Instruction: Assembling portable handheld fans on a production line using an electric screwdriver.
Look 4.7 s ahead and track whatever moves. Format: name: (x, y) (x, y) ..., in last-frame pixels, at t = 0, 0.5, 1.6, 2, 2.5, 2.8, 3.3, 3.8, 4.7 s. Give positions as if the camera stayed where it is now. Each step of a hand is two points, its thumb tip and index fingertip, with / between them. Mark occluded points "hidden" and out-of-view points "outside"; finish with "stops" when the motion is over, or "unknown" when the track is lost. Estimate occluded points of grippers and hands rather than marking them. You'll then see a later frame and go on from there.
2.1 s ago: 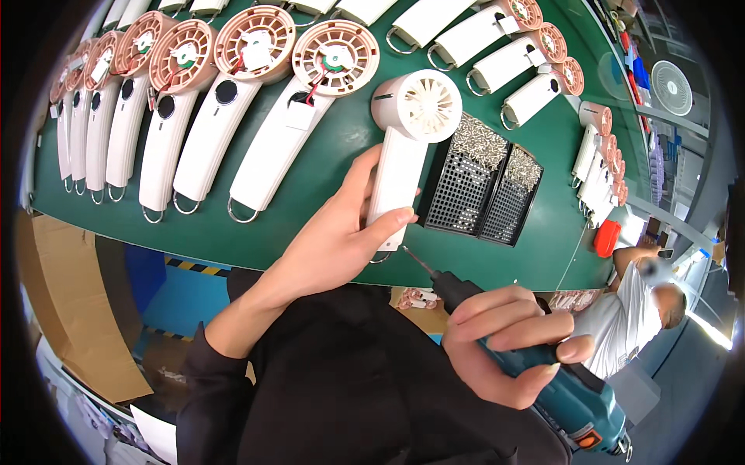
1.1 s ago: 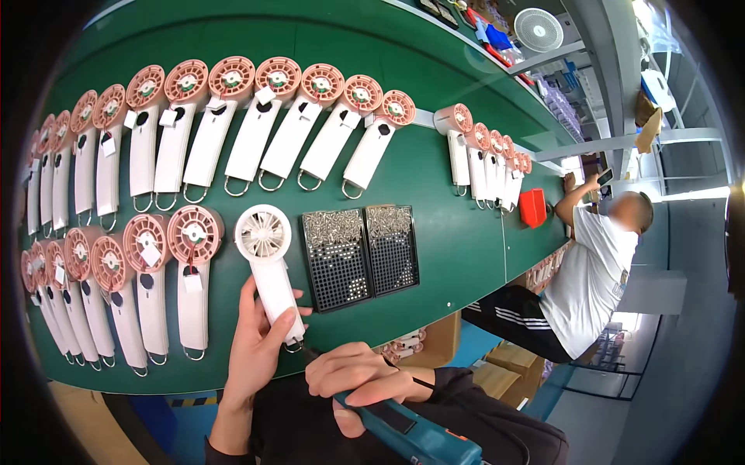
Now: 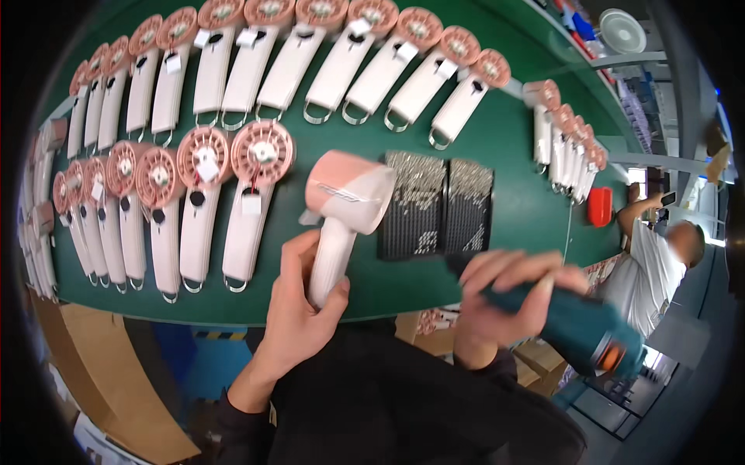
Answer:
teal electric screwdriver: (554, 316) (533, 268) (539, 276) (493, 323) (437, 320) (422, 341) (518, 308) (522, 290) (413, 352)
white and pink handheld fan: (340, 230) (311, 268) (320, 263) (317, 263) (321, 264) (324, 264) (315, 260) (315, 257) (329, 279)
left hand: (343, 282)/(323, 233) (295, 300)/(307, 262) (308, 297)/(309, 256) (305, 297)/(337, 251) (304, 298)/(338, 251) (313, 298)/(337, 252) (308, 292)/(335, 247) (314, 288)/(333, 244) (319, 308)/(345, 269)
right hand: (550, 289)/(558, 272) (515, 238)/(532, 224) (539, 245)/(547, 231) (521, 322)/(546, 269) (404, 302)/(452, 264) (370, 315)/(412, 286) (511, 289)/(532, 264) (502, 261)/(517, 249) (443, 372)/(440, 310)

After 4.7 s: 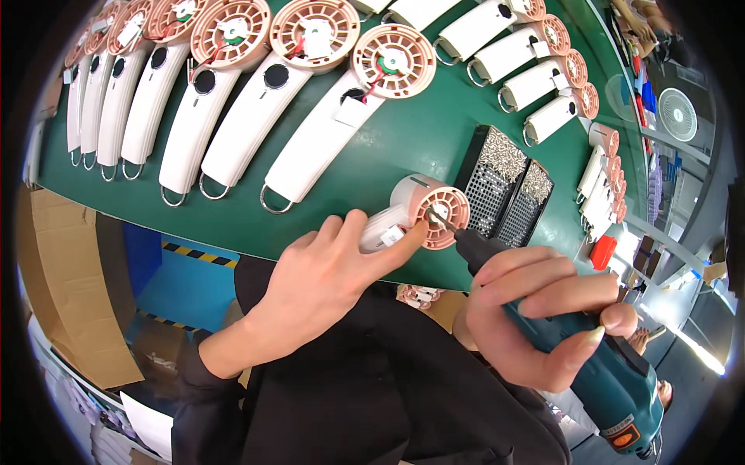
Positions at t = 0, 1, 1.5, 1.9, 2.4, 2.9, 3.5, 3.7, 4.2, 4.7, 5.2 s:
teal electric screwdriver: (566, 344) (613, 315) (590, 306) (586, 308) (587, 334) (599, 309) (607, 289) (603, 325) (597, 307) (598, 326) (594, 281)
white and pink handheld fan: (389, 230) (378, 225) (376, 216) (375, 216) (392, 219) (394, 226) (398, 227) (393, 221) (386, 199) (418, 144) (423, 135)
left hand: (359, 259)/(417, 226) (355, 255)/(412, 221) (362, 247)/(409, 212) (361, 247)/(408, 210) (368, 250)/(425, 214) (364, 254)/(425, 218) (380, 251)/(390, 196) (375, 252)/(379, 197) (382, 233)/(366, 168) (408, 171)/(411, 113) (367, 155)/(345, 82)
right hand: (586, 364)/(620, 308) (627, 295)/(638, 285) (593, 280)/(599, 276) (586, 279)/(591, 276) (612, 343)/(626, 317) (611, 322)/(636, 277) (579, 240)/(595, 229) (593, 294)/(610, 269) (618, 292)/(618, 273) (609, 303)/(613, 290) (625, 273)/(603, 259)

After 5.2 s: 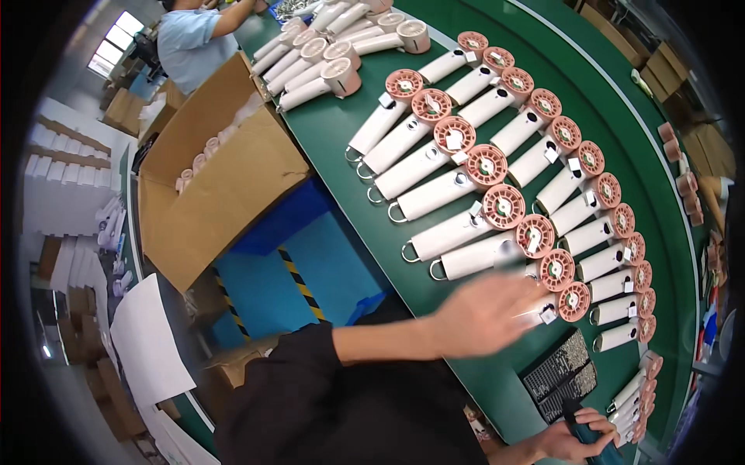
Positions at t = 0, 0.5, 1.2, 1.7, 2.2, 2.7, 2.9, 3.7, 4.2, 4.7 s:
teal electric screwdriver: (591, 439) outside outside outside outside (572, 463) (572, 462) outside outside outside
white and pink handheld fan: (318, 88) (329, 95) (488, 332) (519, 379) (518, 401) (527, 357) stops
left hand: (520, 310)/(536, 274) (309, 113)/(303, 99) (472, 368)/(487, 333) (506, 405)/(527, 371) (505, 422)/(524, 392) (513, 385)/(514, 367) (517, 380)/(519, 364) stops
right hand: (614, 437)/(603, 426) (597, 445)/(600, 438) (588, 448)/(594, 451) (582, 441)/(587, 446) (574, 454)/(579, 459) (584, 443)/(591, 445) (584, 439)/(589, 442) outside (532, 464)/(552, 458) (514, 456)/(536, 455)

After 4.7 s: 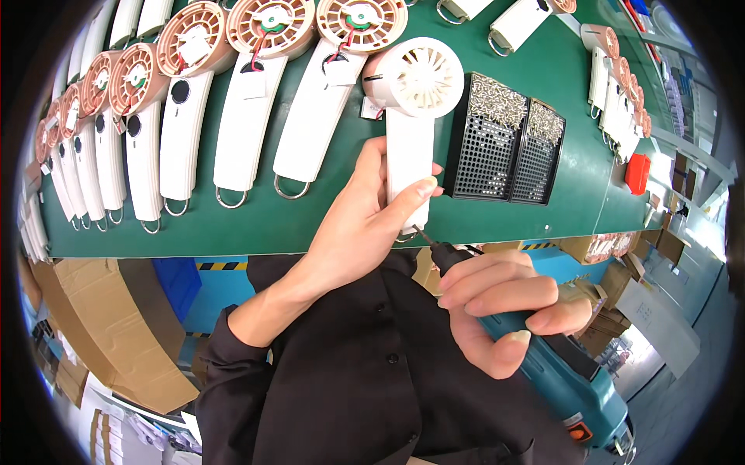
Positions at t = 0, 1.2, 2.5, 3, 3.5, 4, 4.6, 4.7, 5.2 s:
teal electric screwdriver: (538, 353) (603, 274) (609, 319) (580, 290) (575, 313) (612, 270) (610, 258) (611, 268) (593, 317)
white and pink handheld fan: (410, 137) (380, 193) (391, 195) (391, 194) (393, 192) (378, 191) (378, 197) (379, 201) (386, 208)
left hand: (428, 181)/(417, 152) (348, 230)/(369, 168) (357, 234)/(415, 190) (362, 234)/(419, 181) (360, 233)/(417, 182) (356, 231)/(403, 170) (357, 231)/(413, 183) (358, 234)/(415, 192) (356, 244)/(412, 196)
right hand: (501, 345)/(545, 311) (600, 234)/(610, 227) (654, 329)/(682, 272) (576, 263)/(613, 218) (536, 269)/(577, 239) (614, 229)/(632, 219) (609, 219)/(622, 213) (622, 236)/(632, 225) (638, 339)/(674, 260)

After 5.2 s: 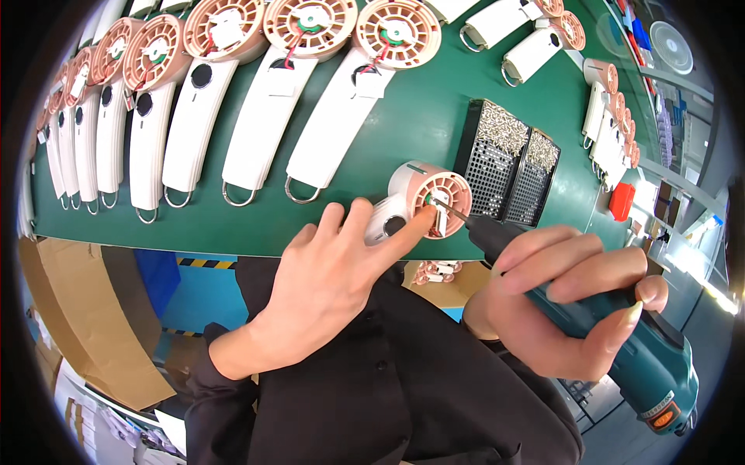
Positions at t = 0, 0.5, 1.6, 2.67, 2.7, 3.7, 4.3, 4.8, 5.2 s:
teal electric screwdriver: (591, 328) (566, 309) (616, 274) (603, 328) (603, 324) (606, 280) (605, 391) (587, 281) (581, 252)
white and pink handheld fan: (392, 221) (397, 220) (386, 206) (393, 207) (391, 207) (396, 208) (485, 176) (591, 148) (574, 87)
left hand: (359, 253)/(419, 212) (384, 256)/(423, 216) (359, 242)/(420, 198) (361, 236)/(426, 196) (359, 236)/(425, 196) (360, 238)/(425, 196) (433, 200)/(524, 182) (583, 186)/(584, 134) (583, 102)/(566, 88)
right hand: (626, 346)/(658, 284) (544, 276)/(564, 234) (620, 242)/(614, 242) (636, 350)/(655, 308) (634, 352)/(657, 305) (578, 222)/(596, 214) (586, 423)/(622, 388) (596, 258)/(593, 254) (579, 226)/(579, 230)

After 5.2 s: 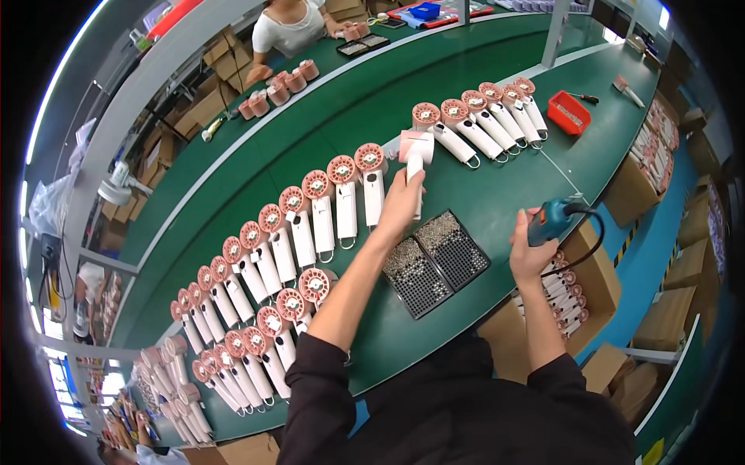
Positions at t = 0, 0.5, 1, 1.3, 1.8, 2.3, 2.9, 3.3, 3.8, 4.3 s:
teal electric screwdriver: (549, 221) (532, 232) (561, 237) (553, 233) (572, 219) hidden hidden hidden (562, 191) (541, 267)
white and pink handheld fan: (416, 167) (411, 151) (415, 152) (409, 164) (405, 162) (403, 174) stops
left hand: (422, 171)/(418, 172) (399, 146)/(424, 147) (415, 158)/(417, 154) (420, 180)/(390, 154) (428, 182)/(411, 158) (417, 395)/(421, 389) (371, 385)/(384, 379) (355, 393)/(376, 382) (366, 394)/(381, 402) (345, 386)/(352, 383)
right hand: (520, 216)/(529, 214) (506, 221)/(520, 223) (532, 221)/(541, 220) (525, 221)/(534, 217) (543, 209)/(547, 205) (533, 190)/(549, 192) (526, 177)/(549, 171) (512, 167)/(531, 157) (535, 189)/(536, 183) (522, 238)/(526, 237)

